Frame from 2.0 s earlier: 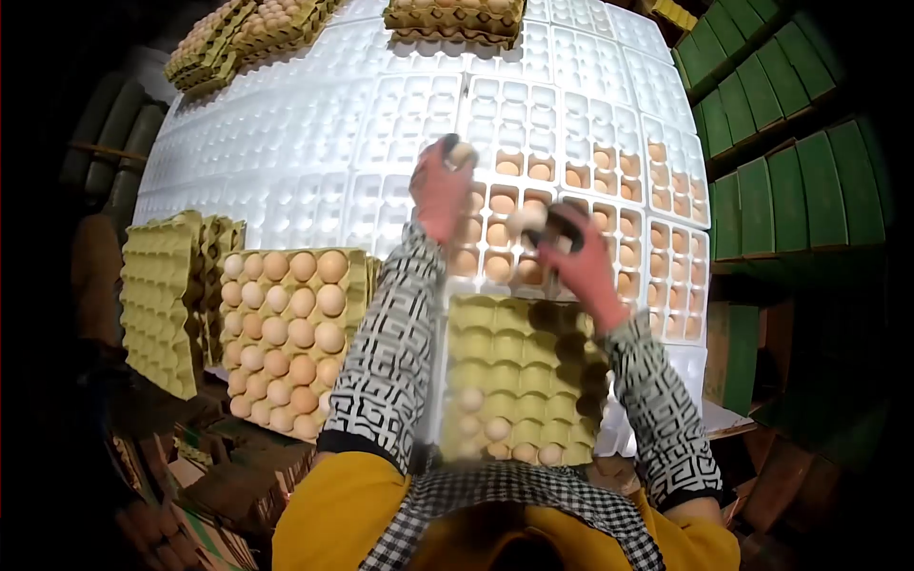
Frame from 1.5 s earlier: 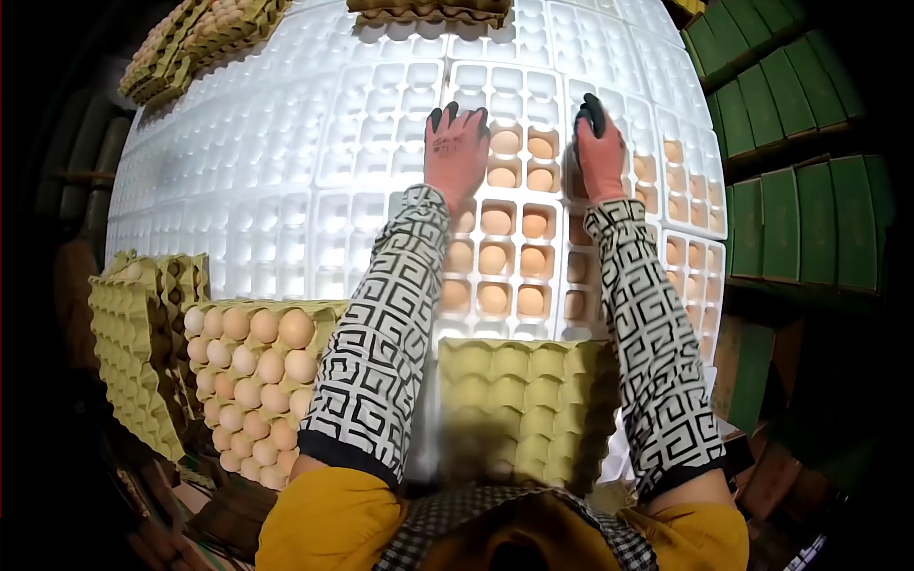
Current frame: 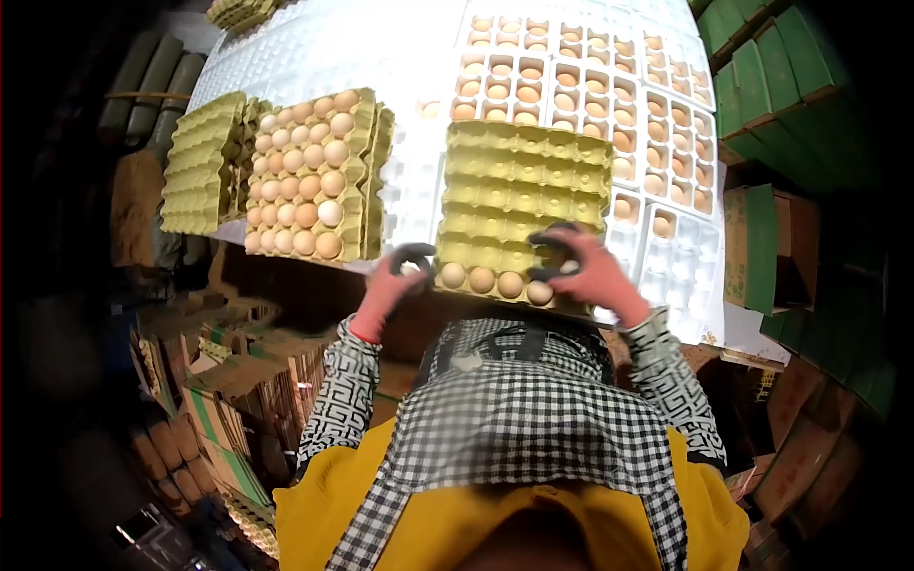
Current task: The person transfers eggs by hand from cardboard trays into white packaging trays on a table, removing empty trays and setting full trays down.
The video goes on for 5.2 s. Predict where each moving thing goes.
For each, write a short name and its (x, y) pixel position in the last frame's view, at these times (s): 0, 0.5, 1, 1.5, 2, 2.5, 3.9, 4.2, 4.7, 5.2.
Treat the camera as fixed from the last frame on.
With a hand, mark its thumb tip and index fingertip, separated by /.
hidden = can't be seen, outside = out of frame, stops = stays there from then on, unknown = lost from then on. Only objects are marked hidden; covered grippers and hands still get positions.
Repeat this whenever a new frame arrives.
yellow-green cardboard egg tray: (524, 211) (524, 211) (524, 211) (524, 211) (524, 211) (524, 211) outside (299, 58) stops
handful of eggs: (414, 268) (524, 247) hidden hidden hidden hidden hidden hidden hidden hidden
handful of eggs: (567, 267) (695, 248) (709, 239) (692, 231) hidden hidden hidden hidden hidden hidden
brown egg: (540, 291) (540, 291) (540, 291) (540, 291) (540, 291) (644, 277) hidden hidden hidden hidden
brown egg: hidden hidden hidden hidden hidden (475, 269) (322, 8) (297, 66) stops
left hand: (426, 276)/(428, 256) (527, 269)/(525, 228) (675, 264)/(691, 240) (563, 223)/(568, 193) (476, 296)/(492, 260) (463, 289)/(474, 252) (254, 50)/(245, 48) (249, 128)/(239, 122) (252, 163)/(268, 158) (245, 169)/(264, 168)
right hand: (546, 276)/(535, 228) (686, 261)/(711, 243) (691, 267)/(710, 248) (687, 249)/(695, 227) (583, 302)/(590, 272) (625, 291)/(658, 273) (470, 61)/(470, 31) (376, 176)/(393, 164) (339, 193)/(375, 167) (363, 192)/(382, 171)

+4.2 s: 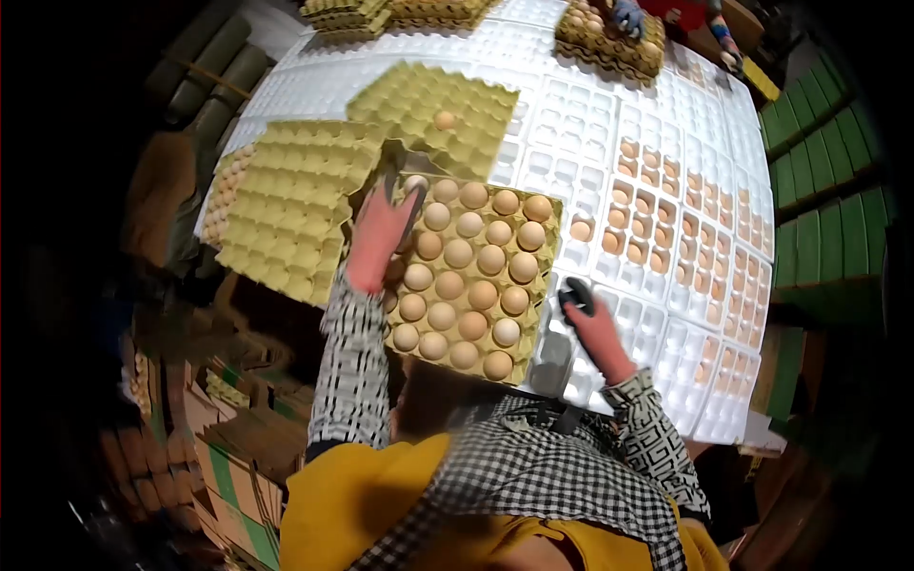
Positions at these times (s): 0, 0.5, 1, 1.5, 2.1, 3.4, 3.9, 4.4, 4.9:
handful of eggs: hidden hidden hidden (538, 217) (587, 232) (727, 412) (732, 408) hidden hidden
handful of eggs: hidden hidden hidden hidden (478, 194) (671, 322) (701, 401) (680, 398) hidden
left hand: (416, 191)/(390, 172) (396, 232)/(406, 228) (376, 232)/(389, 235) (486, 216)/(499, 174) (470, 205)/(473, 177) (662, 316)/(651, 296) (690, 416)/(697, 387) (646, 386)/(661, 368) (458, 235)/(458, 202)
right hand: (561, 303)/(564, 288) (525, 314)/(542, 285) (543, 316)/(548, 290) (531, 216)/(548, 189) (595, 217)/(579, 202) (717, 424)/(732, 406) (732, 404)/(743, 397) (710, 388)/(725, 370) (548, 273)/(559, 254)

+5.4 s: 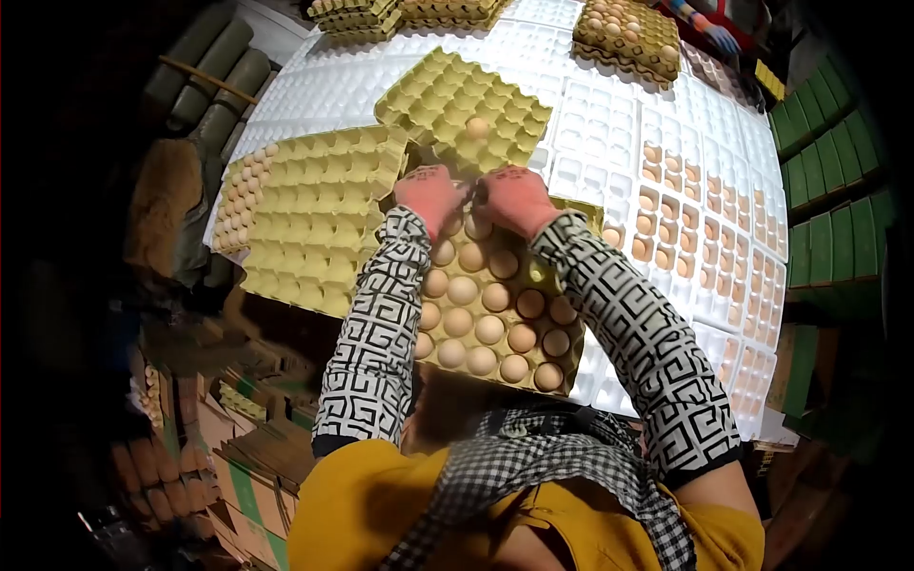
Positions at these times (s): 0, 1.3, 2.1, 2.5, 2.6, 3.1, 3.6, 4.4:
handful of eggs: (483, 197) (736, 346) hidden hidden hidden hidden hidden hidden
handful of eggs: (454, 197) (700, 325) hidden hidden hidden hidden hidden hidden
handful of eggs: hidden hidden (502, 265) (480, 246) (495, 233) (537, 284) (728, 425) hidden
handful of eggs: hidden hidden (434, 260) (437, 246) (429, 240) (446, 216) (724, 425) (715, 404)
left hand: (470, 188)/(443, 186) (715, 308)/(713, 284) (450, 252)/(425, 230) (445, 212)/(438, 191) (446, 203)/(434, 176) (448, 218)/(440, 193) (720, 436)/(729, 415) (699, 411)/(716, 400)
right hand: (486, 198)/(490, 190) (739, 332)/(746, 318) (503, 281)/(494, 240) (478, 269)/(484, 249) (503, 253)/(501, 221) (512, 315)/(520, 301) (724, 437)/(738, 421) (740, 418)/(751, 407)

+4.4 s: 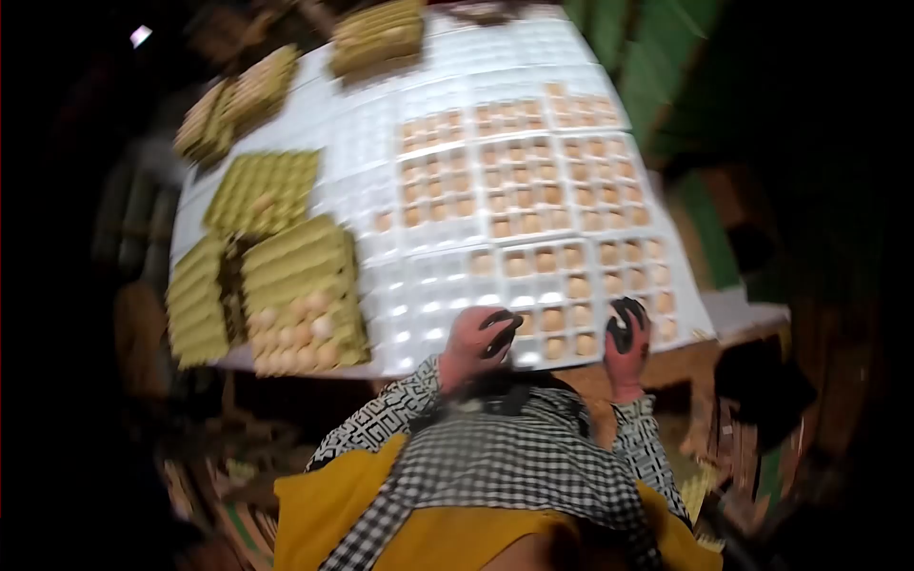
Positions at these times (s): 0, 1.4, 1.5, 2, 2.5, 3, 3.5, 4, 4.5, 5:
handful of eggs: hidden hidden hidden hidden (492, 313) (542, 284) hidden hidden hidden hidden
handful of eggs: hidden hidden hidden hidden (407, 305) (454, 277) hidden hidden hidden hidden
handful of eggs: hidden hidden hidden hidden hidden hidden hidden (279, 337) (299, 340) (415, 234)
handful of eggs: hidden hidden hidden hidden hidden hidden hidden hidden (266, 339) (366, 227)

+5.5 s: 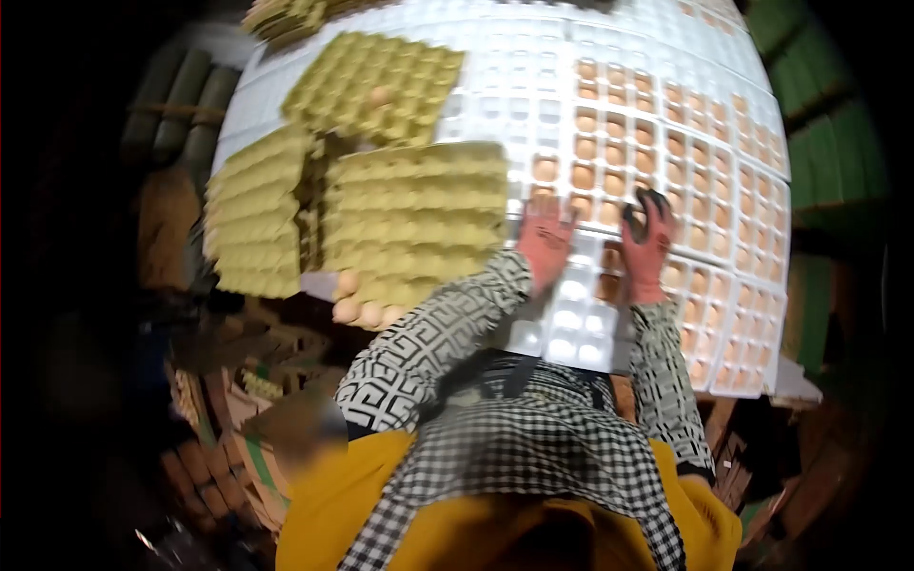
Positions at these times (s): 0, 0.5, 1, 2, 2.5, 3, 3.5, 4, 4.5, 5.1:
yellow-green cardboard egg tray: (414, 228) (414, 228) (414, 228) (414, 228) (414, 228) (406, 243) (714, 158) (716, 173) stops
yellow-green cardboard egg tray: (258, 213) (258, 213) (258, 213) (258, 213) (258, 213) (258, 211) (189, 183) (753, 152) (723, 170) (718, 166)
handful of eggs: hidden (388, 317) (358, 313) (631, 305) hidden hidden hidden hidden hidden hidden
handful of eggs: hidden (349, 300) (336, 309) (547, 256) hidden hidden hidden hidden hidden hidden
left hand: (568, 243)/(573, 217) (358, 290)/(341, 262) (334, 336)/(331, 302) (548, 268)/(549, 253) (558, 359)/(557, 314) (285, 314)/(260, 270) (206, 284)/(190, 269) (786, 252)/(798, 245) (722, 271)/(743, 239) (399, 203)/(397, 170)
right hand: (625, 215)/(638, 192) (396, 342)/(381, 307) (372, 331)/(375, 297) (626, 305)/(635, 278) (578, 295)/(593, 253) (451, 317)/(463, 275) (774, 269)/(778, 231) (751, 324)/(761, 306) (715, 365)/(726, 345) (480, 203)/(496, 159)

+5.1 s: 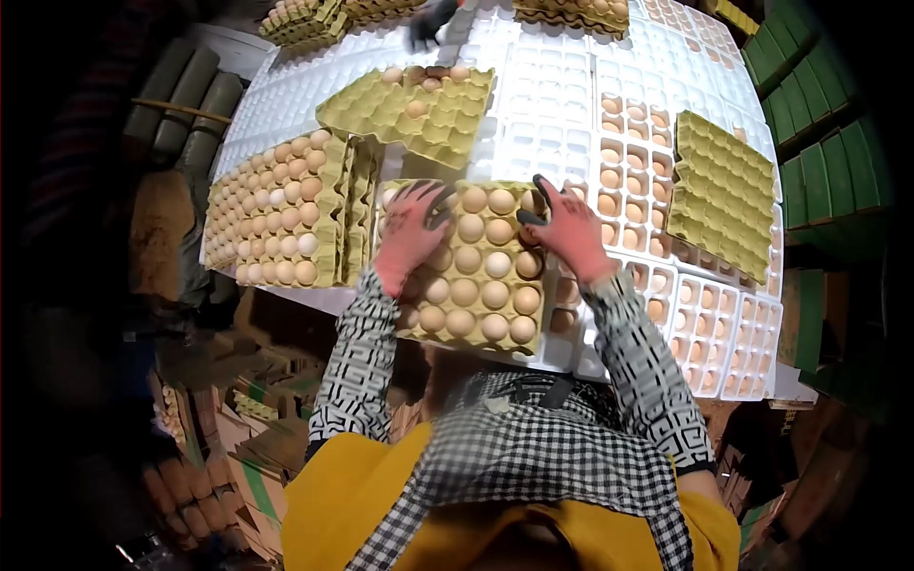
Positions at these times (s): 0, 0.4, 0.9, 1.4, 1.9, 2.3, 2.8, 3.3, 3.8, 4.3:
handful of eggs: (531, 207) (561, 197) (579, 194) (645, 280) (646, 339) hidden hidden hidden hidden hidden
handful of eggs: (443, 203) (444, 173) (469, 215) (570, 339) (559, 329) (564, 337) hidden hidden hidden hidden
handful of eggs: hidden hidden hidden hidden hidden hidden (574, 269) (563, 284) (560, 297) (667, 371)
handful of eggs: hidden hidden hidden hidden hidden hidden (495, 234) (482, 285) (499, 289) (599, 369)
left hand: (447, 217)/(449, 184) (423, 177)/(435, 155) (472, 231)/(466, 203) (573, 367)/(574, 321) (567, 372)/(584, 344) (506, 275)/(504, 244) (500, 246)/(509, 214) (483, 310)/(488, 271) (496, 296)/(496, 280) (595, 391)/(593, 358)
right hand: (527, 222)/(544, 181) (564, 170)/(551, 166) (568, 203)/(565, 171) (636, 297)/(660, 267) (638, 361)/(645, 335) (599, 353)/(610, 319) (562, 267)/(558, 240) (568, 280)/(557, 254) (569, 318)/(578, 288) (676, 361)/(669, 345)

